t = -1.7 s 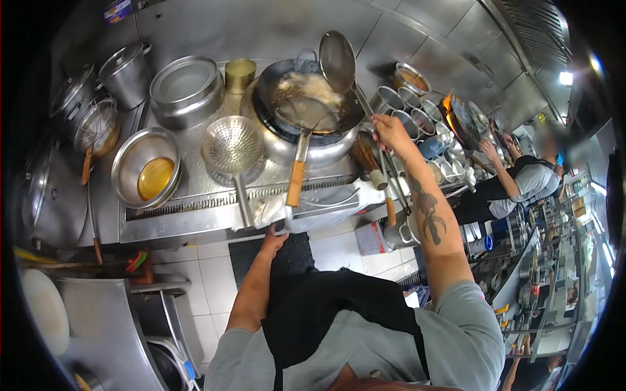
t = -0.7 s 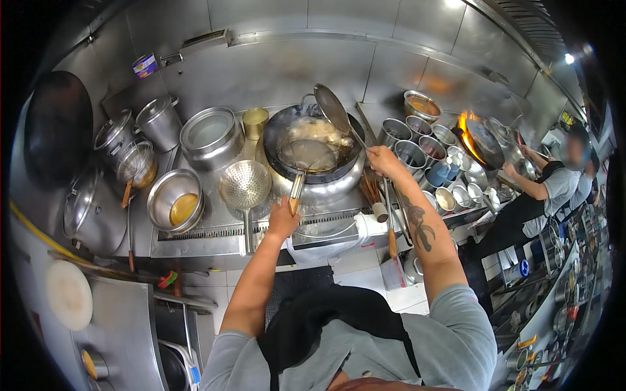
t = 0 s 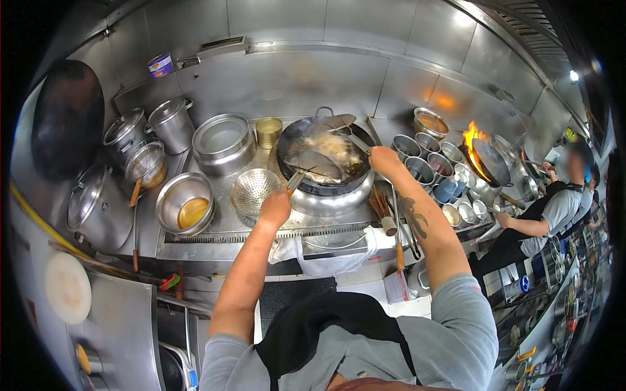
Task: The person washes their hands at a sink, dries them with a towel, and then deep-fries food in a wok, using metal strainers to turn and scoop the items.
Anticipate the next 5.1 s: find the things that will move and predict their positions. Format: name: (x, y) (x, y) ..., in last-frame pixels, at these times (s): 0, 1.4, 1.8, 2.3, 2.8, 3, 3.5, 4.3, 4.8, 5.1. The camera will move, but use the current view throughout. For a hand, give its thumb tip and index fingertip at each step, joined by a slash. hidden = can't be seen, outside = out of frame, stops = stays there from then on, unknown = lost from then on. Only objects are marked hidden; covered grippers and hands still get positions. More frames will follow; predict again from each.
mesh skimmer with metal handle: (339, 127) (361, 149) (366, 137) (359, 147) (364, 158) (363, 162) stops
mesh skimmer with wooden handle: (308, 170) (306, 170) (307, 168) (305, 168) (301, 165) (301, 164) (305, 145) (313, 128) (316, 137) (317, 129)
left hand: (287, 201)/(284, 190) (280, 201)/(278, 184) (280, 200)/(278, 184) (277, 199)/(276, 183) (273, 193)/(274, 179) (272, 193)/(274, 180) (278, 182)/(278, 171) (297, 173)/(298, 169) (300, 181)/(300, 178) (296, 174)/(298, 169)
right hand: (374, 159)/(373, 157) (395, 179)/(395, 178) (397, 169)/(397, 168) (388, 175)/(387, 173) (400, 189)/(401, 189) (402, 193)/(403, 193) (404, 194)/(405, 195) stops

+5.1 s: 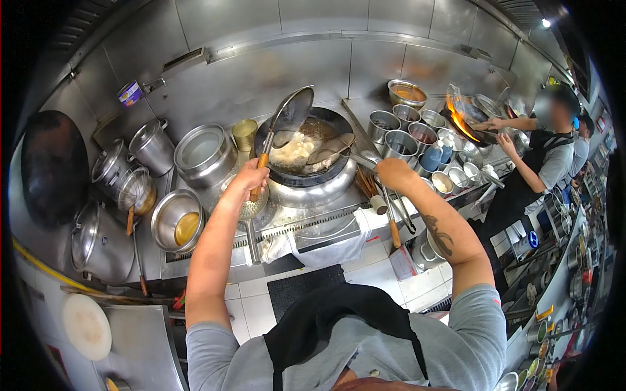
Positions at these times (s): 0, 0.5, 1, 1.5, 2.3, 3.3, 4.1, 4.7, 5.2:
mesh skimmer with metal handle: (336, 151) (332, 152) (323, 158) (323, 158) (321, 160) (361, 126) (287, 114) (290, 125) (313, 125)
mesh skimmer with wooden handle: (285, 123) (293, 134) (296, 136) (294, 134) (301, 148) (305, 149) (288, 168) stops
left hand: (269, 172)/(269, 166) (276, 177)/(274, 174) (264, 175)/(266, 168) (256, 169)/(257, 160) (270, 171)/(271, 169) (273, 176)/(275, 171) (264, 217)/(257, 199) (271, 233)/(264, 219) (275, 244)/(260, 231)
right hand: (384, 174)/(384, 173) (383, 173)/(383, 173) (381, 179)/(377, 177) (381, 180)/(375, 177) (375, 183)/(369, 179) (400, 186)/(395, 182) (326, 144)/(326, 147) (334, 158)/(335, 163) (349, 151)/(348, 156)

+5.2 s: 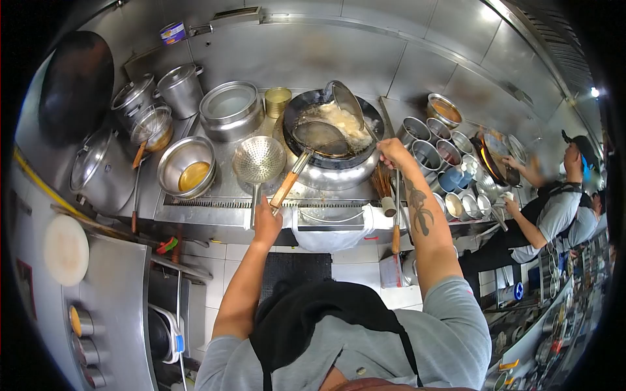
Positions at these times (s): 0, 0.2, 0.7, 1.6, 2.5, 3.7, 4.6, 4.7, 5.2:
mesh skimmer with metal handle: (351, 109) (346, 105) (326, 116) (353, 105) (351, 108) (349, 105) (326, 100) (326, 89) (324, 109)
left hand: (279, 214)/(268, 197) (297, 249)/(293, 242) (309, 243)/(301, 241) (288, 223)/(285, 208) (284, 180)/(278, 167) (283, 166)/(279, 159) (279, 170)/(278, 166) stops
right hand: (378, 145)/(376, 150) (375, 144)/(373, 149) (362, 148)/(361, 151) (378, 140)/(379, 148) (371, 140)/(373, 148) (373, 142)/(371, 147) (359, 135)/(360, 144) (361, 135)/(362, 143) (358, 140)/(361, 148)

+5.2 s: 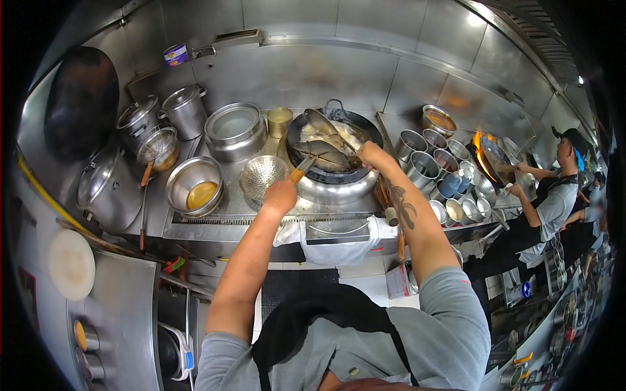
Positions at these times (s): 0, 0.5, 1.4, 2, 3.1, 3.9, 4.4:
mesh skimmer with metal handle: (327, 126) (328, 113) (328, 114) (324, 130) (345, 122) (356, 118) (370, 148)
right hand: (360, 154)/(363, 161) (363, 144)/(365, 151) (357, 146)/(358, 147) (356, 146)/(358, 149) (378, 155)/(381, 164) (387, 151)/(390, 159) (385, 175)/(382, 178)

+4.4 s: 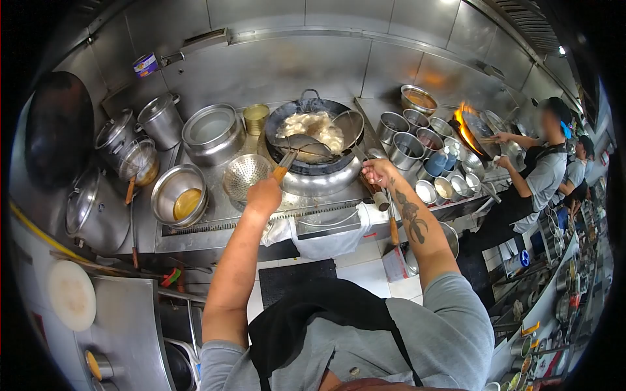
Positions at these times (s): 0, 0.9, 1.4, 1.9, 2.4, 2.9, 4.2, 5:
mesh skimmer with metal handle: (350, 135) (337, 106) (328, 106) (318, 113) (311, 108) (296, 117) (258, 104) (174, 191)
mesh skimmer with wooden handle: (297, 152) (299, 153) (311, 157) (318, 157) stops
left hand: (272, 186)/(270, 182) (277, 191)/(273, 186) (310, 210)/(299, 195) (333, 213)/(323, 194) (335, 219)/(321, 205) (334, 224)/(321, 212) (195, 301)/(197, 299) (197, 313)/(197, 312)
right hand: (369, 161)/(366, 165) (361, 148)/(359, 154) (358, 145)/(358, 153) (349, 142)/(353, 151) (342, 140)/(345, 148) (310, 154)/(307, 154) (258, 142)/(256, 145) (197, 232)/(195, 235)

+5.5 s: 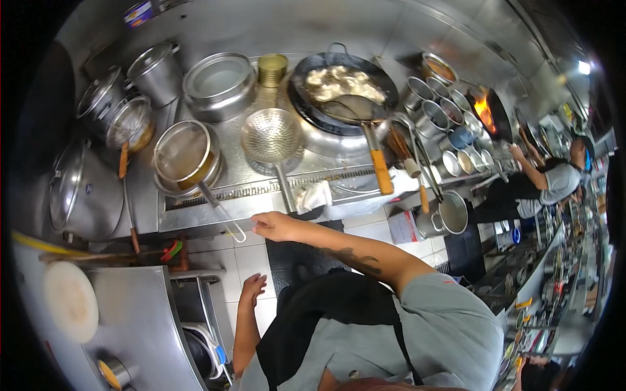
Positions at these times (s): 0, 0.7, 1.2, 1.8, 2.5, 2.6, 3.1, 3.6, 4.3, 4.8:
white towel with red print: (360, 202) (355, 208) (363, 227) (376, 217) (367, 217) (378, 217) (363, 219) (367, 229) (364, 239) (369, 235)
left hand: (266, 277)/(260, 275) (346, 227)/(339, 227) (346, 232)/(354, 232) (366, 218)/(377, 216) (355, 215)/(364, 215) (358, 215)/(367, 216) (360, 220)/(368, 224) (365, 240)/(372, 245) (355, 252)/(362, 254) (364, 243)/(371, 246)
right hand: (255, 229)/(253, 221) (408, 272)/(408, 265) (361, 261)/(365, 261) (364, 221)/(367, 213) (365, 230)/(369, 218) (362, 223)/(366, 216) (386, 271)/(385, 264) (424, 375)/(424, 372) (473, 383)/(469, 381) (476, 378)/(471, 377)

